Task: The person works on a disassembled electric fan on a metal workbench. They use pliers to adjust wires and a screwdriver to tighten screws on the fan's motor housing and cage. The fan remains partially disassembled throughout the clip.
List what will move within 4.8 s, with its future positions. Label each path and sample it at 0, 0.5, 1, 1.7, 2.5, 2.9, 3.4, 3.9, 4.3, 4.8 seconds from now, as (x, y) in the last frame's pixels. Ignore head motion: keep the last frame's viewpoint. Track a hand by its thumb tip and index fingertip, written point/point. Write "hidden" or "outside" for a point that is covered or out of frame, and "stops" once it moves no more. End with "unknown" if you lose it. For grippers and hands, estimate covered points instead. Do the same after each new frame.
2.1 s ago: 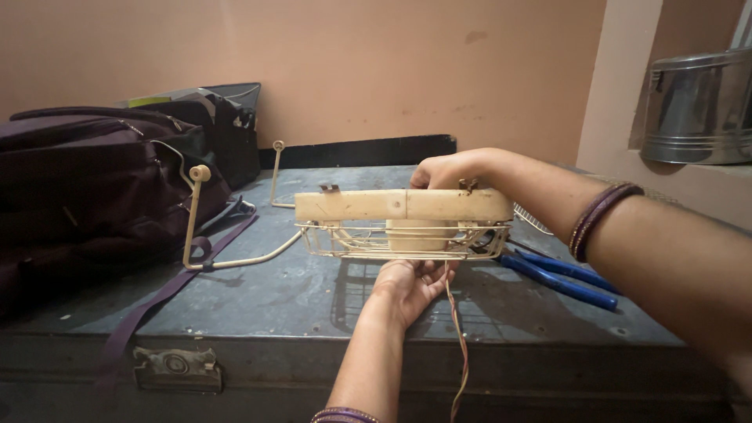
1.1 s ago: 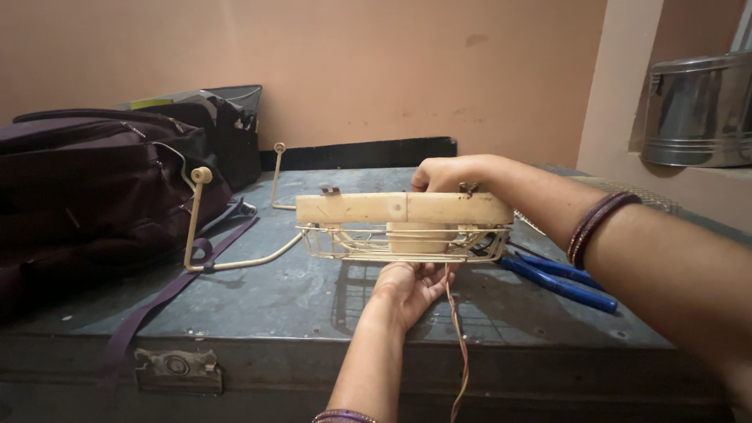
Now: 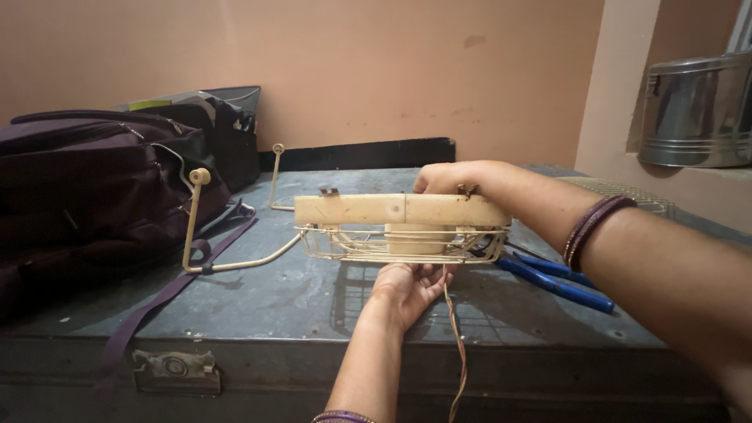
cream fan cage with motor: (403, 228) (402, 228) (402, 226) (399, 225) (402, 225) (399, 235) (399, 243) (402, 238) (406, 240) (399, 239)
left hand: (423, 248)/(429, 252) (425, 248)/(431, 250) (422, 248)/(431, 249) (418, 248)/(430, 251) (414, 264)/(419, 265) (352, 284)/(358, 287) (260, 271)/(271, 273) (248, 243)/(250, 247) (247, 240)/(246, 244) (227, 273)/(226, 269)
right hand: (419, 211)/(421, 207) (421, 212)/(422, 206) (420, 211)/(420, 206) (441, 219)/(443, 206) (437, 184)/(447, 198) (438, 197)/(448, 212) (438, 213)/(450, 225) (442, 235)/(457, 245) (452, 252)/(459, 256) (378, 227)/(388, 211)

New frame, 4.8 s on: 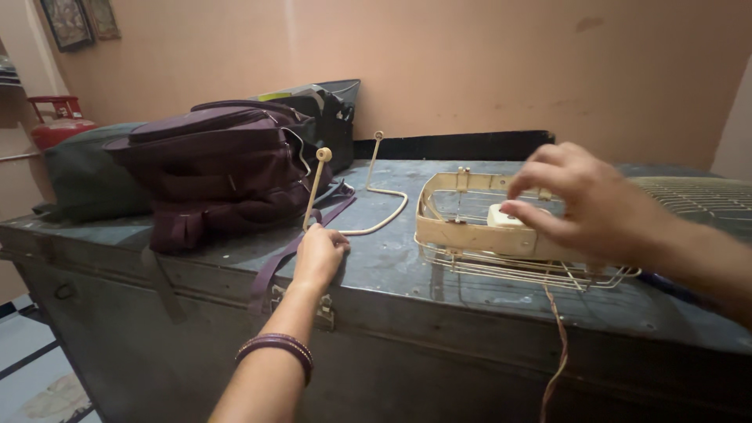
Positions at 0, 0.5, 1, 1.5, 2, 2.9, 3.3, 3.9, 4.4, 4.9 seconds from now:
cream fan cage with motor: (517, 229) (517, 229) (517, 229) (517, 229) (517, 229) (534, 240) (526, 233) (529, 201) (556, 178) (560, 188)
left hand: (346, 246)/(345, 243) (343, 247)/(342, 243) (339, 249)/(340, 242) (331, 239)/(334, 237) (344, 234)/(335, 228) (415, 209)/(435, 234) (416, 202)/(443, 222) (408, 150)/(437, 194) (454, 74)/(466, 126) (569, 57)/(552, 124)
right hand: (503, 217)/(513, 202) (371, 273)/(372, 273) (374, 267)/(372, 260) (375, 268)/(374, 263) (420, 279)/(405, 255) (517, 272)/(560, 259) (517, 254)/(568, 239) (544, 186)/(581, 185) (626, 133)/(621, 185) (669, 165)/(651, 213)

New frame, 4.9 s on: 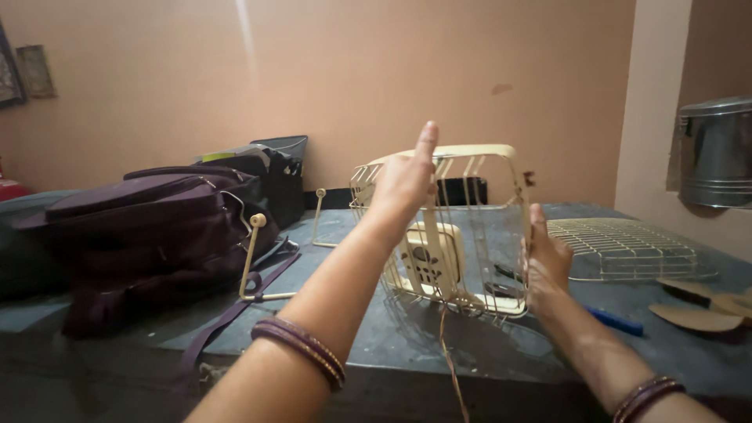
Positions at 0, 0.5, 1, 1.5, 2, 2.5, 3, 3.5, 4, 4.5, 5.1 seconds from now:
cream fan cage with motor: (441, 233) (444, 228) (444, 229) (444, 229) (434, 223) stops
blue-handled pliers: (599, 316) (599, 316) (599, 316) (599, 316) (599, 316) (599, 316) (599, 316) (545, 302) (584, 293) (565, 265) (560, 283)
left hand: (431, 127)/(436, 177) (464, 199)/(422, 158) (445, 248)/(438, 162) (478, 232)/(463, 155) (484, 210)/(463, 140) (468, 225)/(453, 138) (467, 229)/(453, 145) (468, 218)/(457, 148) (459, 218)/(457, 144) stops
right hand: (536, 206)/(529, 247) (543, 207)/(536, 244) (540, 211)/(531, 245) (543, 214)/(525, 240) (530, 229)/(509, 243) (521, 253)/(528, 254) (546, 313)/(554, 295) (546, 328)/(562, 315) (575, 274)/(575, 298) (586, 248)/(555, 265) (593, 273)/(556, 289)

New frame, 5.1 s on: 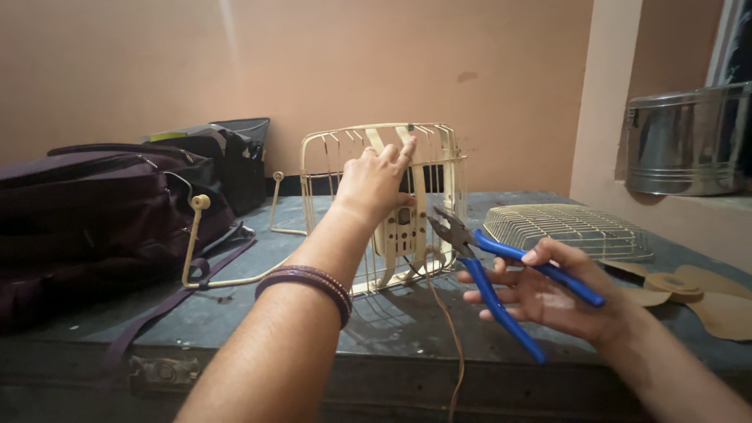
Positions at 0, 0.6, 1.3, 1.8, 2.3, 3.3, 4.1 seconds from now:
blue-handled pliers: (496, 266) (490, 263) (489, 261) (489, 259) (497, 235) (490, 270) (491, 264)
right hand: (529, 258)/(496, 273) (519, 249)/(485, 269) (503, 247)/(489, 262) (480, 277)/(484, 275) (511, 252)/(509, 238) (501, 264)/(475, 275) (484, 257)/(481, 270)

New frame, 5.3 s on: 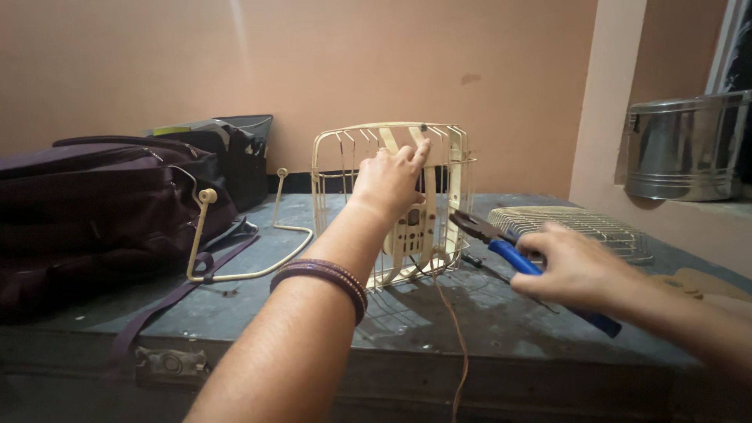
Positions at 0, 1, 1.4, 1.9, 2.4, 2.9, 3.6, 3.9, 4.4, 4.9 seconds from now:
blue-handled pliers: (515, 256) (491, 268) (496, 263) (503, 232) (513, 288) (502, 299) (542, 310) stops
right hand: (517, 281)/(527, 266) (498, 256)/(477, 273) (486, 262)/(483, 278) (519, 252)/(518, 234) (530, 311)/(523, 285) (506, 313)/(510, 298) (453, 222)/(470, 225) (427, 213)/(441, 221) (434, 227)/(438, 212) (453, 232)/(437, 207)

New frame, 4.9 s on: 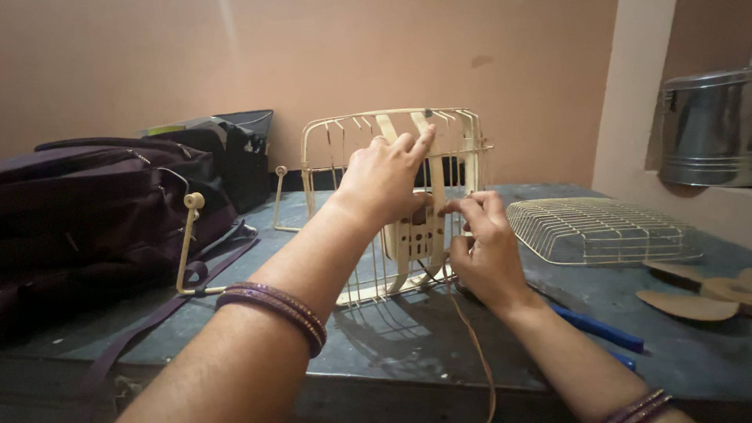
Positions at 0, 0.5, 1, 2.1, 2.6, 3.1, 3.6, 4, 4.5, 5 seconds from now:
right hand: (467, 234)/(447, 206) (465, 237)/(449, 202) (460, 243)/(442, 206) (454, 241)/(442, 205) (436, 226)/(447, 208) (434, 223)/(449, 210) (432, 217)/(447, 211) (439, 221)/(443, 209) (434, 216)/(449, 218) (441, 222)/(445, 209)

